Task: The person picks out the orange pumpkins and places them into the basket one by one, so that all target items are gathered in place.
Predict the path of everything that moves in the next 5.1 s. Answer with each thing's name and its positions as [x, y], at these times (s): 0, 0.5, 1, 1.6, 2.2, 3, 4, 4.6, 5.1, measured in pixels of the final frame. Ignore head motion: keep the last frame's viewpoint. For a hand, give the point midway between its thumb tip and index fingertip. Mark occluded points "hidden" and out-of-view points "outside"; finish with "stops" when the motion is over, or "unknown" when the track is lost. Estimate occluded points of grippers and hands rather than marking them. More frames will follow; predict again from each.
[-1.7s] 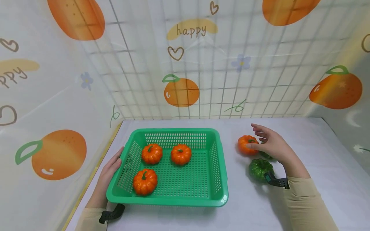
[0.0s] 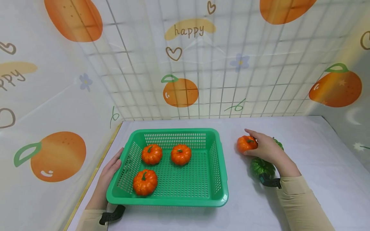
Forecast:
small orange pumpkin: [247, 145] [247, 139] [246, 139] [244, 140] [231, 138] [203, 156] [187, 170] [186, 174] [186, 176]
right hand: [243, 141] [244, 136] [243, 138] [239, 139] [226, 137] [197, 156] [182, 171] [181, 175] [182, 176]

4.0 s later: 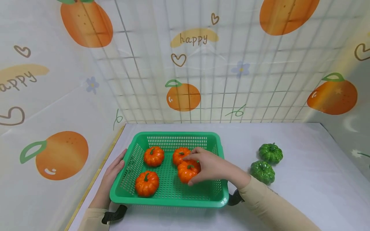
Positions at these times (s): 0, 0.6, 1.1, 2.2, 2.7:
small orange pumpkin: [189, 171] [187, 175] [187, 177] [189, 180] [189, 180]
right hand: [184, 172] [183, 176] [183, 177] stops

